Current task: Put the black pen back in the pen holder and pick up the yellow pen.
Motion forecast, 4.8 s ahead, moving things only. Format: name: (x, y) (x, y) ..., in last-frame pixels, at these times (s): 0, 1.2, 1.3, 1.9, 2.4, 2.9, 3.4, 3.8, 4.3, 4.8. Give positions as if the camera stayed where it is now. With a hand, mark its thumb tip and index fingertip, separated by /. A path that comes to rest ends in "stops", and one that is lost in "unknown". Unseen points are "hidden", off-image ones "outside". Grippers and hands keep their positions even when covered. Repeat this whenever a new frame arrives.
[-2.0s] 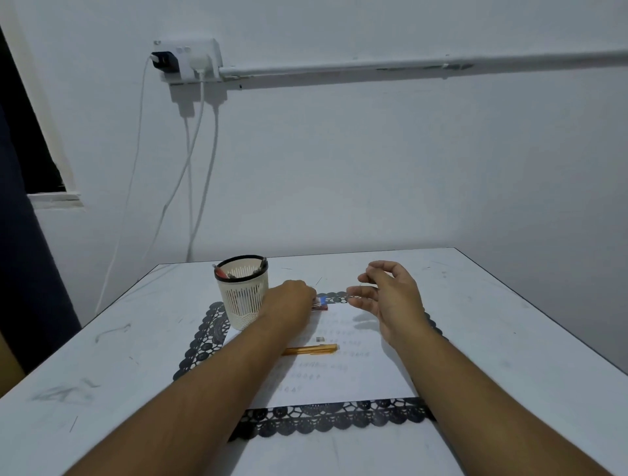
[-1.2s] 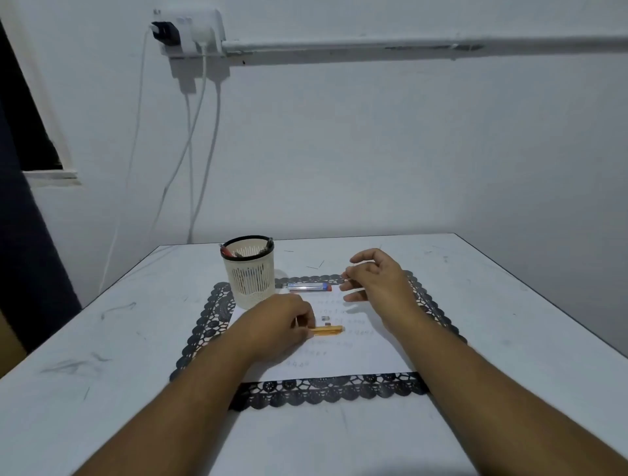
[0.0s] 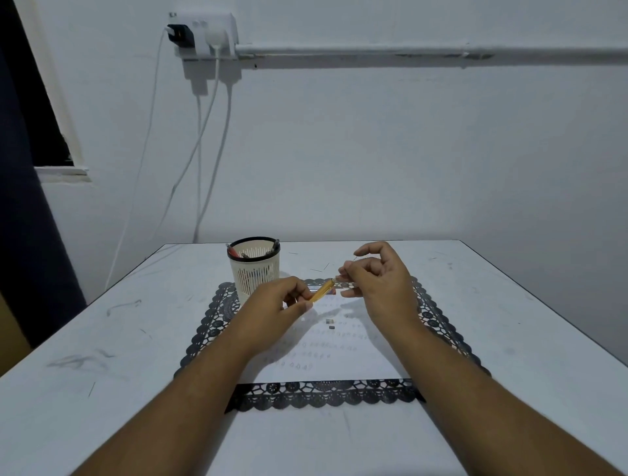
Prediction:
tiny pen eraser plug: (332, 327) (332, 327) (332, 327) (339, 311) (332, 292) hidden hidden hidden hidden hidden
right hand: (348, 264)/(356, 257) (342, 277)/(339, 282) (334, 299)/(338, 305) (342, 299)/(342, 303) (333, 287)/(331, 287) (334, 284)/(333, 292) (335, 283)/(335, 293) (332, 281)/(334, 296) (334, 288)/(330, 292) (334, 289)/(334, 301)

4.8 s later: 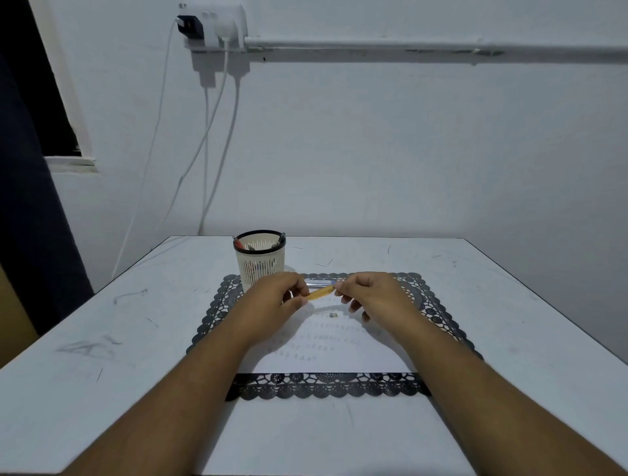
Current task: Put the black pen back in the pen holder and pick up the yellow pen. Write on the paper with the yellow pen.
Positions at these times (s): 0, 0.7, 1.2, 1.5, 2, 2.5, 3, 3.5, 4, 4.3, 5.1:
yellow pen: (314, 294) (310, 297) (313, 296) (315, 296) (321, 295) (331, 283) (338, 299) stops
small silver pen cap: (334, 314) (337, 308) (335, 288) hidden hidden hidden hidden hidden hidden hidden hidden
left hand: (306, 297)/(308, 299) (302, 299)/(303, 303) (306, 297)/(308, 299) (307, 295)/(310, 298) (311, 297)/(313, 298) (319, 303)/(327, 294) (327, 321)/(328, 320) stops
right hand: (339, 284)/(338, 295) (336, 302)/(335, 308) (338, 288)/(334, 285) (336, 285)/(336, 287) (337, 275)/(339, 296) (347, 256)/(344, 255) (377, 249)/(373, 270) (379, 251)/(377, 273) (377, 255)/(380, 273) stops

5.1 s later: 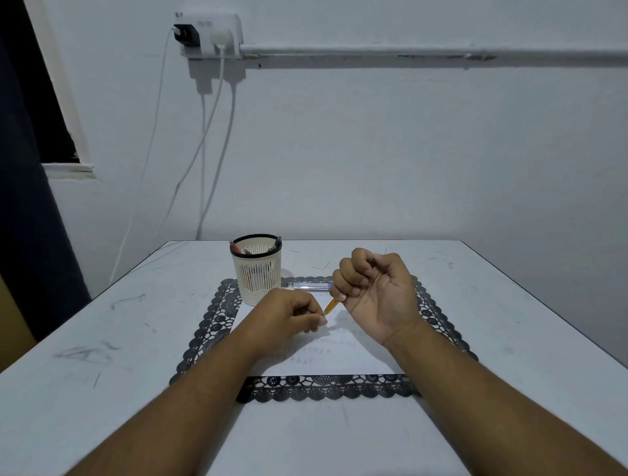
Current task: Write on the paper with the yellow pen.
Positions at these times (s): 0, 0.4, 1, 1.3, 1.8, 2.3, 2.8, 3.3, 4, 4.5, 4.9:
yellow pen: (335, 303) (334, 303) (335, 303) (336, 303) (337, 301) (344, 289) (353, 267) (378, 270) (328, 293) (278, 283) (284, 279)
left hand: (325, 320)/(323, 324) (325, 320)/(323, 324) (326, 321)/(323, 326) (326, 322)/(322, 326) (326, 319)/(324, 323) (320, 306)/(322, 309) (317, 297)/(317, 305) (285, 287)/(281, 311) (241, 294)/(240, 319) (244, 314)/(223, 319) (244, 315)/(223, 317)
right hand: (368, 258)/(370, 275) (369, 258)/(370, 276) (371, 258)/(373, 277) (370, 259)/(374, 277) (376, 255)/(376, 275) (393, 254)/(387, 269) (351, 257)/(340, 268) (345, 286)/(343, 282) (298, 319)/(295, 315) (254, 309)/(254, 303) (261, 300)/(256, 294)

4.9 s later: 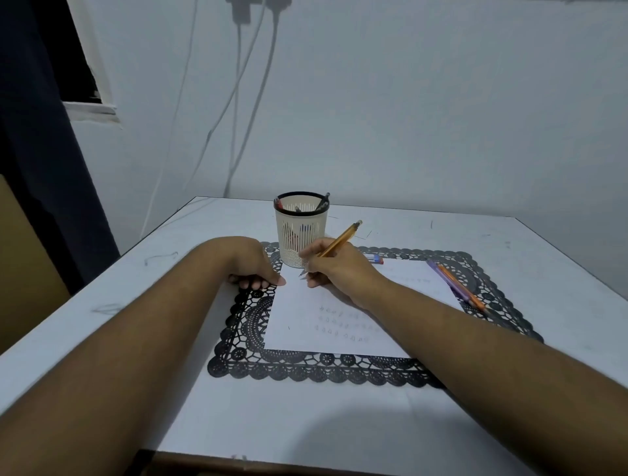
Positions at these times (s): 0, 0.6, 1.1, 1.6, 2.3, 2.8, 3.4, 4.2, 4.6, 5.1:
yellow pen: (333, 247) (316, 250) (316, 252) (324, 249) (321, 250) (327, 247) stops
right hand: (307, 269)/(302, 261) (296, 277)/(296, 271) (294, 274)/(295, 271) (301, 270)/(302, 267) (299, 273)/(301, 271) (302, 270)/(305, 267) (303, 271)/(307, 269) (308, 270)/(310, 270) stops

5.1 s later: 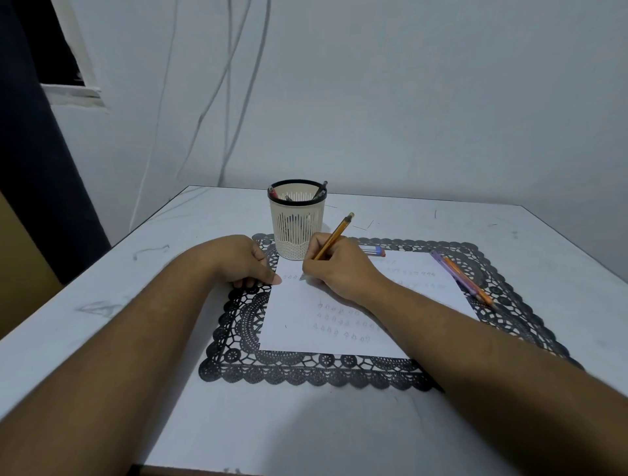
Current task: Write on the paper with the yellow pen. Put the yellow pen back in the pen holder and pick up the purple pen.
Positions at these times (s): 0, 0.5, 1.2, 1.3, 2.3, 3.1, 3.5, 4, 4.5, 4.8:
yellow pen: (330, 242) (335, 239) (334, 241) (341, 237) (365, 227) (384, 197) (350, 156) (315, 192) stops
left hand: (283, 280)/(265, 281) (284, 279)/(265, 281) (283, 279)/(264, 281) (283, 280)/(264, 281) (316, 241)/(274, 192) (310, 244)/(282, 201) (310, 244)/(286, 204) (313, 245)/(288, 205) (312, 239)/(271, 190) (322, 206)/(307, 186)
right hand: (304, 269)/(309, 269) (311, 262)/(315, 263) (310, 264)/(312, 265) (315, 260)/(318, 260) (358, 217)/(341, 237) (401, 192)/(393, 192) (363, 149)/(367, 134) (321, 164)/(314, 162) (337, 190)/(337, 180) (371, 240)/(385, 255)

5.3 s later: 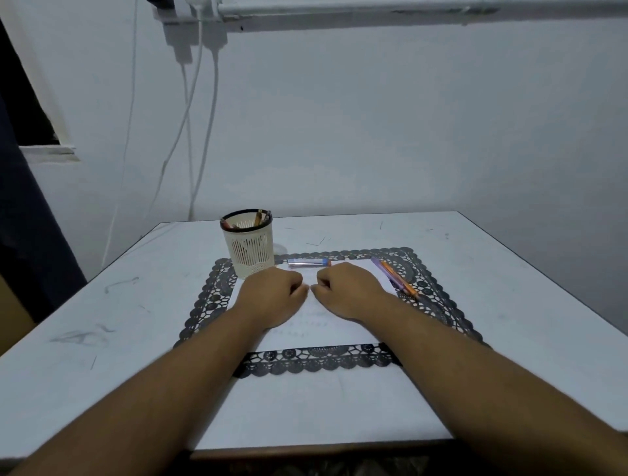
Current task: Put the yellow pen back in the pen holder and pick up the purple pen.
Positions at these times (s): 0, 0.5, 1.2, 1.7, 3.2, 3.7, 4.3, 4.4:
purple pen: (390, 276) (389, 275) (315, 274) (307, 296) (304, 296) (307, 296) (307, 292) (309, 291)
left hand: (303, 280)/(286, 295) (302, 281)/(287, 297) (290, 263)/(283, 277) (301, 292)/(301, 294) stops
right hand: (315, 283)/(333, 295) (391, 265)/(400, 270) (328, 280)/(334, 282) (313, 296)/(318, 295) (337, 289)/(339, 290) (335, 289)/(334, 292) stops

